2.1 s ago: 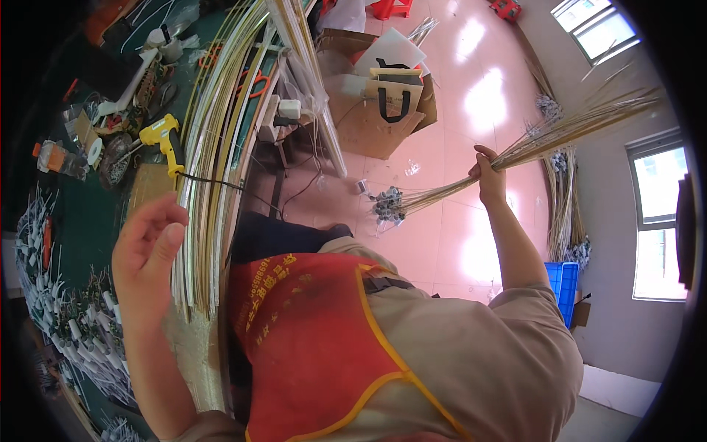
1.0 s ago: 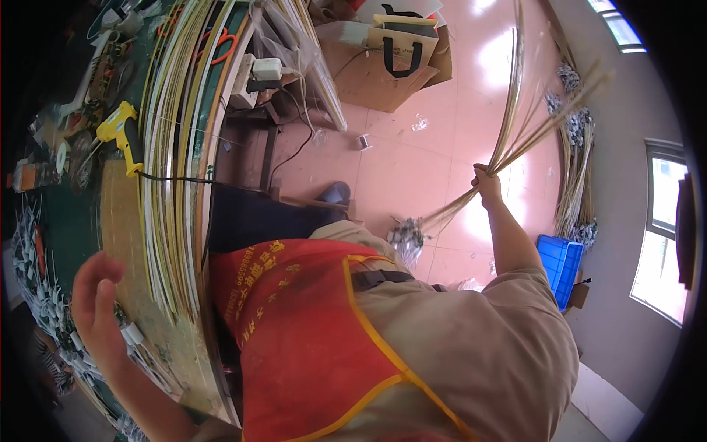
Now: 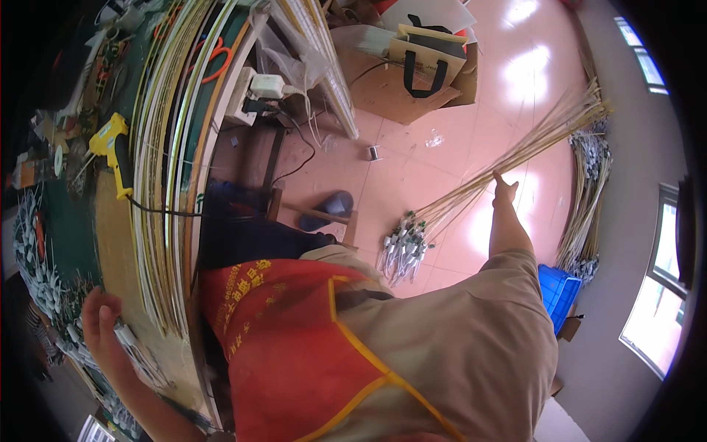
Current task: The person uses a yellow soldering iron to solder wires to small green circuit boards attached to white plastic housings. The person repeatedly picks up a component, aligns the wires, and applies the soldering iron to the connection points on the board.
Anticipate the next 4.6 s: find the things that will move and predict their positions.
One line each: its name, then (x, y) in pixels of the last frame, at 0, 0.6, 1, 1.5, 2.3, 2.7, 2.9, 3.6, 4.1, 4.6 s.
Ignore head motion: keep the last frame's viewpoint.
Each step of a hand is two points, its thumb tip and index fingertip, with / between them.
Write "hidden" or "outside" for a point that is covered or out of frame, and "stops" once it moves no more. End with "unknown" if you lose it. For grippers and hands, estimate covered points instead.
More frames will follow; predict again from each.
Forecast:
bundle of long LED strips with white end caps: (492, 177) (416, 172) (416, 172) (416, 172) (416, 172) (416, 172) (416, 172) (416, 172) hidden hidden
yellow soldering gun: (109, 139) (109, 139) (109, 139) (111, 135) (120, 126) (108, 124) (90, 121) (75, 172) (88, 230) (118, 271)
white housing with green circuit board and cable: hidden hidden (132, 339) (132, 339) (159, 360) (160, 362) stops
long white LED strip: hidden hidden hidden hidden hidden hidden hidden hidden (128, 219) (119, 204)
left hand: (103, 308)/(100, 291) (141, 374)/(129, 363) (162, 369)/(151, 362) (165, 336)/(152, 331) (168, 352)/(149, 344) (163, 309)/(156, 301) (164, 306)/(161, 301) (167, 317)/(163, 309) (159, 322)/(151, 313) (157, 317)/(152, 312)
right hand: (493, 171)/(513, 181) (423, 171)/(429, 164) (284, 85)/(286, 68) (130, 142)/(143, 106) (134, 144)/(166, 102) (126, 142)/(150, 97) (114, 135)/(135, 104) (113, 193)/(120, 166) (120, 253)/(126, 211) (158, 294)/(149, 251)

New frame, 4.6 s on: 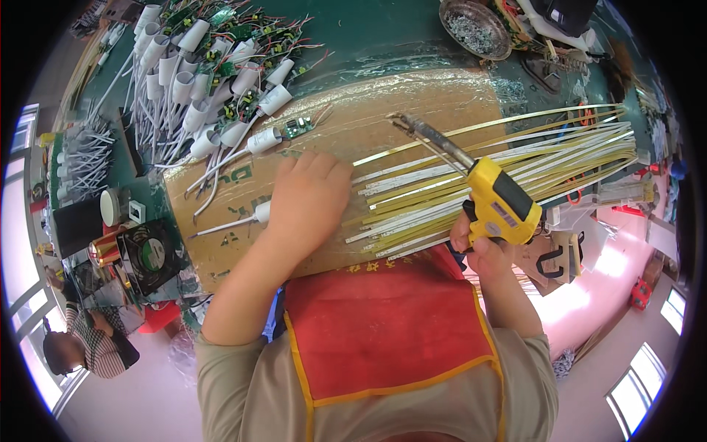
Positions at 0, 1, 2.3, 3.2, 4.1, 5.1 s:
yellow soldering gun: (502, 201) (473, 220) (461, 224) (446, 219) (447, 213) (452, 211)
white housing with green circuit board and cable: (264, 212) (234, 225) (240, 252) (244, 244) stops
long white LED strip: (486, 124) (475, 114) stops
left hand: (343, 183)/(344, 173) (314, 184)/(304, 162) (314, 181)/(321, 170) (321, 174)/(325, 169) stops
right hand: (478, 244)/(472, 191) (451, 264)/(446, 239) (441, 265)/(437, 237) (427, 255)/(431, 245) (428, 249)/(428, 221) (432, 247)/(433, 237)

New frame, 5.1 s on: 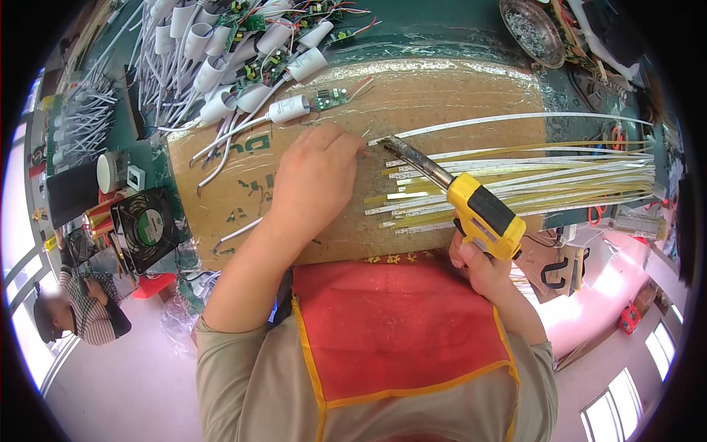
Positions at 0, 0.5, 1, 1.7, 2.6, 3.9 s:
right hand: (457, 247)/(458, 237) (459, 246)/(457, 215) (458, 247)/(456, 224) (454, 250)/(454, 222) (459, 250)/(458, 211) (463, 246)/(463, 239)

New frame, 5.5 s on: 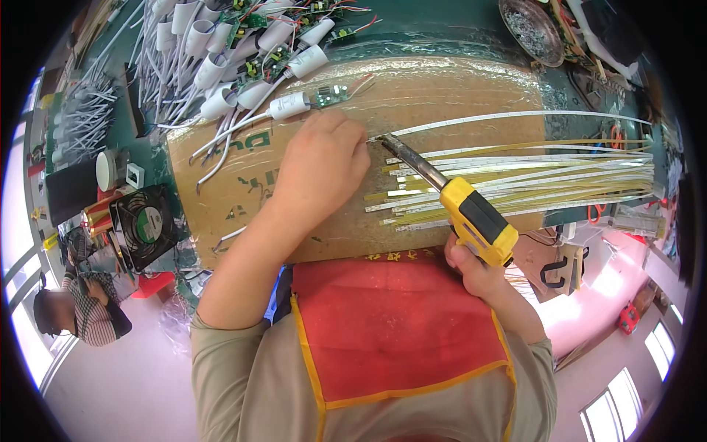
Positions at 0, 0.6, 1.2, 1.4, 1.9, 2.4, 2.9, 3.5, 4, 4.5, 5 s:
yellow soldering gun: (477, 220) (489, 218) (490, 216) (489, 215) (496, 211) (500, 212) (503, 206) (522, 209) (520, 205) (518, 207) (513, 211)
white housing with green circuit board and cable: (242, 230) (242, 229) (243, 229) (242, 229) (245, 227) (306, 187) (306, 187) (311, 188) (275, 125) (275, 129) (275, 134)
white housing with green circuit board and cable: (289, 106) (289, 106) (289, 106) (289, 106) (289, 106) (289, 106) (289, 106) (289, 106) (291, 103) (290, 135) (295, 171)
black square cooling fan: (146, 227) (146, 227) (146, 227) (146, 227) (146, 227) (146, 227) (149, 231) (156, 238) stops
right hand: (448, 251)/(451, 239) (457, 248)/(456, 242) (459, 248)/(458, 229) (458, 250)/(458, 206) (467, 243)/(465, 206) (472, 244)/(466, 202) (476, 239)/(468, 197) (492, 239)/(488, 190) (488, 236)/(483, 188) (486, 239)/(483, 187) (481, 244)/(479, 190)

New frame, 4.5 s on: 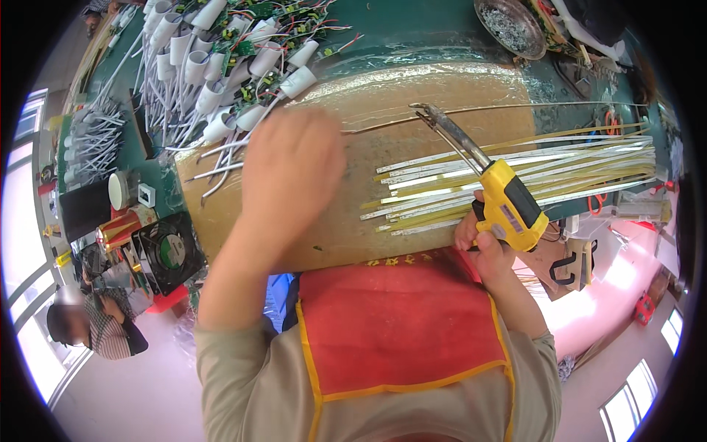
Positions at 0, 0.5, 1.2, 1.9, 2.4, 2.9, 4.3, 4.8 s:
yellow soldering gun: (511, 204) (506, 208) (483, 245) (478, 247) (484, 250) (486, 250) (479, 248) (485, 251)
white housing with green circuit board and cable: (282, 155) (291, 187) stops
left hand: (337, 142)/(337, 131) (359, 185)/(369, 173) (359, 189)/(371, 176) unknown
right hand: (480, 239)/(476, 188) (475, 244)/(472, 191) (452, 273)/(456, 265) (451, 274)/(455, 260) (453, 279)/(454, 257) (456, 279)/(456, 259) (454, 279)/(454, 254) (455, 279)/(457, 260)

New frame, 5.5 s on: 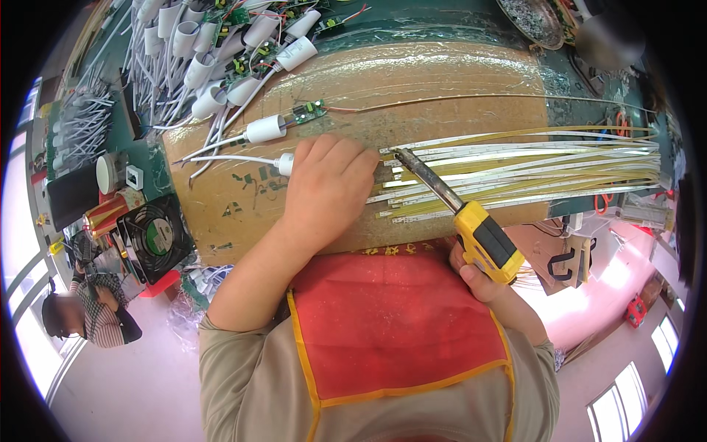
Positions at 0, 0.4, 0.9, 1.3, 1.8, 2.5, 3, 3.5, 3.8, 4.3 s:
right hand: (455, 270)/(459, 257) (455, 271)/(461, 254) (454, 268)/(461, 252) (455, 267)/(458, 246) (452, 268)/(456, 253) (452, 268)/(456, 249) (454, 267)/(454, 242) (454, 270)/(455, 231) (451, 268)/(457, 252) (453, 267)/(458, 252)

